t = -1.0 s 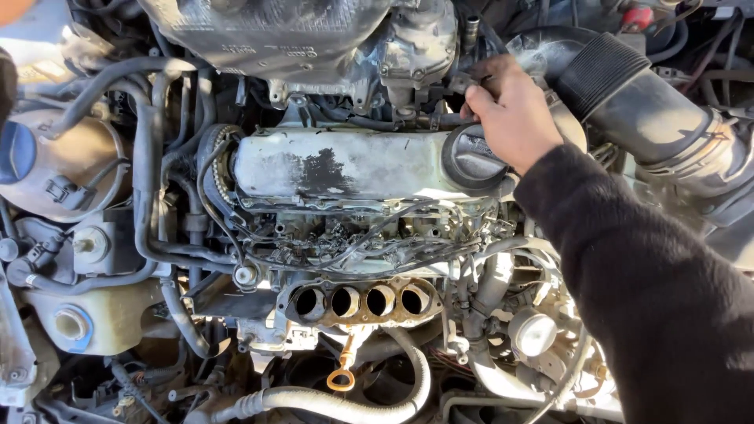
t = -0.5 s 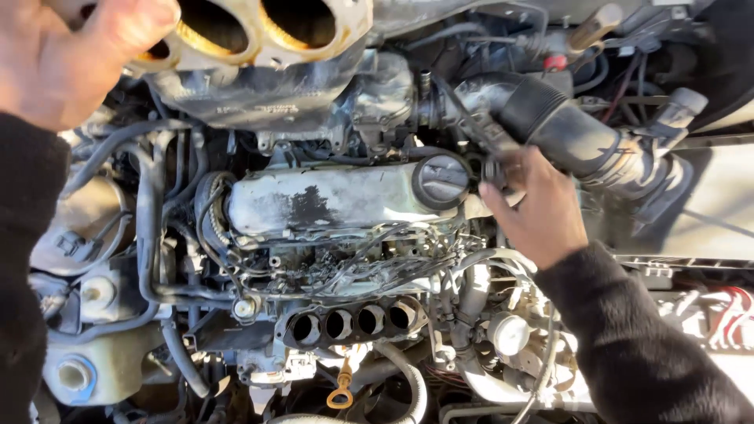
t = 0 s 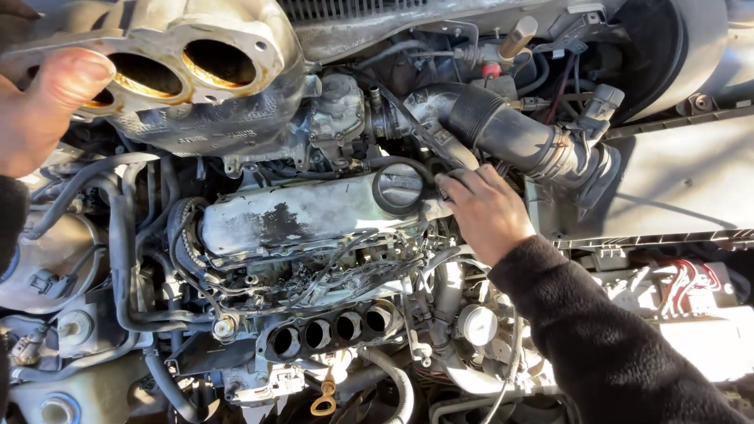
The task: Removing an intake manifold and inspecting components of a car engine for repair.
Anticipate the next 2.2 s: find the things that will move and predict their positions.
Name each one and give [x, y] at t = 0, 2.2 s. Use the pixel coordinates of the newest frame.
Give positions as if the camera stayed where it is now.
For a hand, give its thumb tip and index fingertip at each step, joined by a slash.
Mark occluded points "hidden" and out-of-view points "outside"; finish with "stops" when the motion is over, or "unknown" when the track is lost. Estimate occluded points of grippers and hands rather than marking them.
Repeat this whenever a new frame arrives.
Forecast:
metal upper intake manifold: [188, 82] [214, 103]
left hand: [98, 72]/[94, 53] [159, 88]/[70, 60]
right hand: [464, 208]/[456, 191] [452, 170]/[445, 159]

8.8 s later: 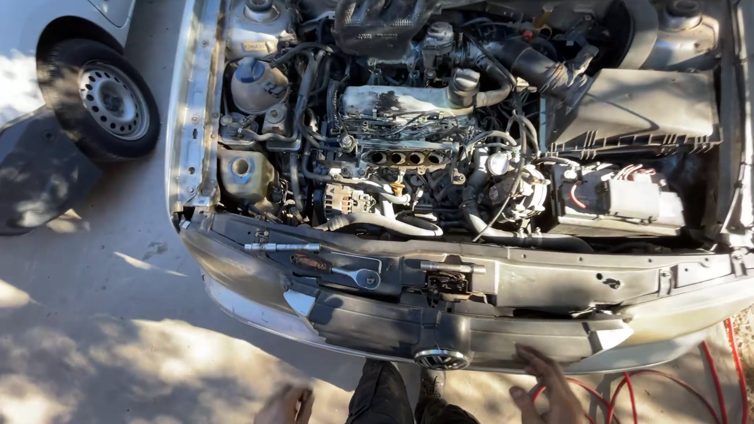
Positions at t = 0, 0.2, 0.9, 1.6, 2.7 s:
black four-hole manifold gasket: [405, 158] [405, 158] [405, 158] [395, 150] [382, 216]
left hand: [310, 379]/[309, 373] [338, 248]/[336, 239] [379, 155]/[383, 145] [380, 151]/[379, 152] [341, 251]/[338, 244]
right hand: [516, 386]/[521, 351] [502, 263]/[508, 243] [474, 216]/[482, 213] [468, 210]/[478, 209] [476, 232]/[482, 222]

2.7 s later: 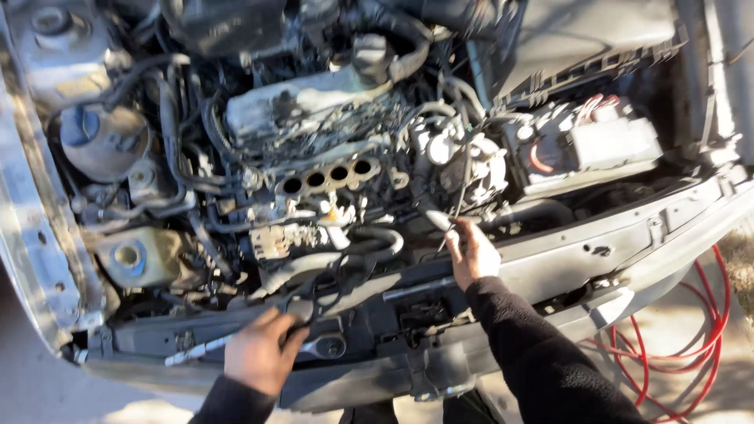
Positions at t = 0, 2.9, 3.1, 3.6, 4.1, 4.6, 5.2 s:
black four-hole manifold gasket: [336, 273] [565, 39] stops
left hand: [302, 334]/[296, 325] [374, 388]/[371, 378] [383, 407]/[385, 395] outside/[356, 416] outside/[327, 416] [225, 306]/[218, 302] [214, 294]/[204, 292]
right hand: [450, 239]/[454, 224] [531, 225]/[542, 228] [535, 216]/[545, 222] [543, 204]/[548, 196] [466, 373]/[469, 351] [399, 249]/[403, 232] [316, 170]/[314, 157]

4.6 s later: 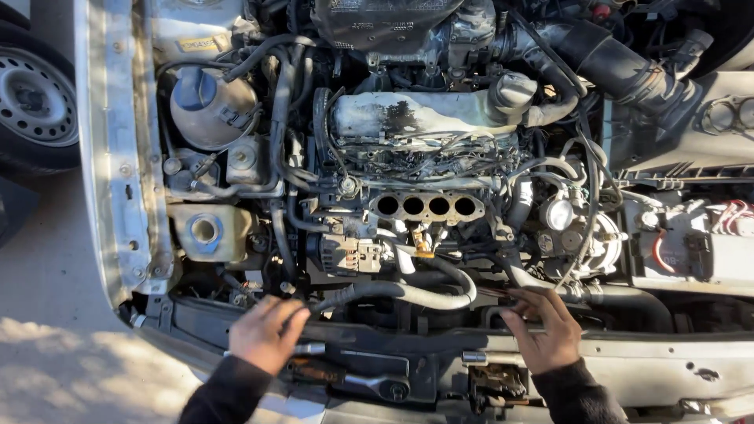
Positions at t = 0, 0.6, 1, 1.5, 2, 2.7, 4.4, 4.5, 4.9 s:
left hand: [304, 312]/[298, 305] [284, 283]/[274, 278] [281, 292]/[273, 288] stops
right hand: [504, 313]/[512, 295] [427, 191]/[429, 176] [426, 181]/[425, 175] [406, 178]/[410, 172] [393, 155]/[399, 152] [394, 180]/[393, 171] [498, 145]/[498, 139] [506, 150]/[505, 141] [510, 150]/[514, 142]

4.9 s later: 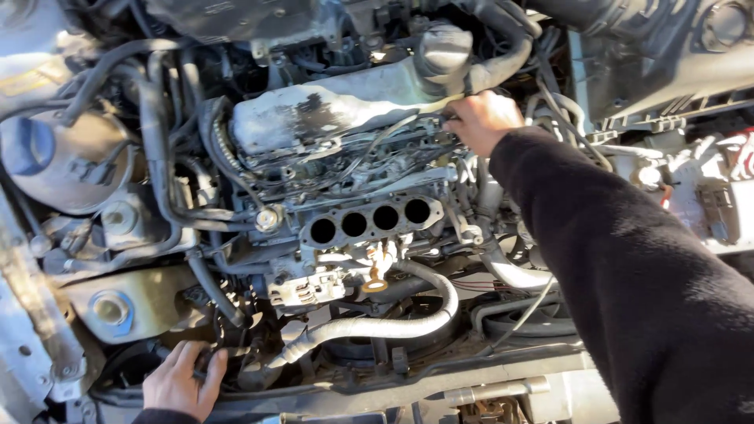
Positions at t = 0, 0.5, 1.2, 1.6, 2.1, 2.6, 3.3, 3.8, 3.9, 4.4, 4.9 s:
left hand: [219, 356]/[205, 347] [221, 348]/[204, 347] [223, 354]/[202, 347] [215, 356]/[196, 347] [218, 351]/[201, 346] [215, 349]/[197, 341] [216, 345]/[198, 338] [212, 345]/[197, 335] stops
right hand: [451, 127]/[455, 114] [451, 124]/[452, 120] [392, 157]/[390, 131] [272, 207]/[285, 189] [323, 189]/[337, 178] [416, 121]/[416, 108] [351, 177]/[360, 171] [420, 171]/[419, 165] [437, 173]/[434, 167] [407, 152]/[415, 142] [398, 141]/[398, 121]

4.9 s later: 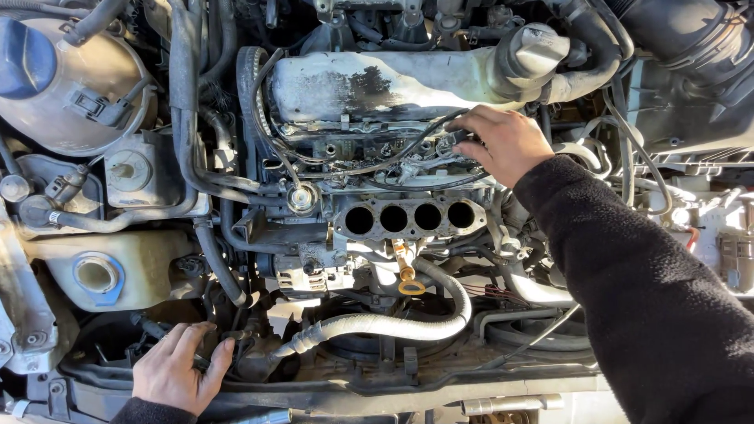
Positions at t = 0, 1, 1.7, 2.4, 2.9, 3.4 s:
left hand: [225, 342]/[208, 326] [234, 346]/[215, 331] [232, 348]/[210, 333] [231, 345]/[210, 334] [234, 346]/[212, 335] [240, 350]/[217, 338]
right hand: [457, 146]/[457, 124] [449, 190]/[449, 159] [432, 162]/[442, 150] [430, 166]/[438, 148] [416, 193]/[415, 154] [371, 178]/[377, 152]

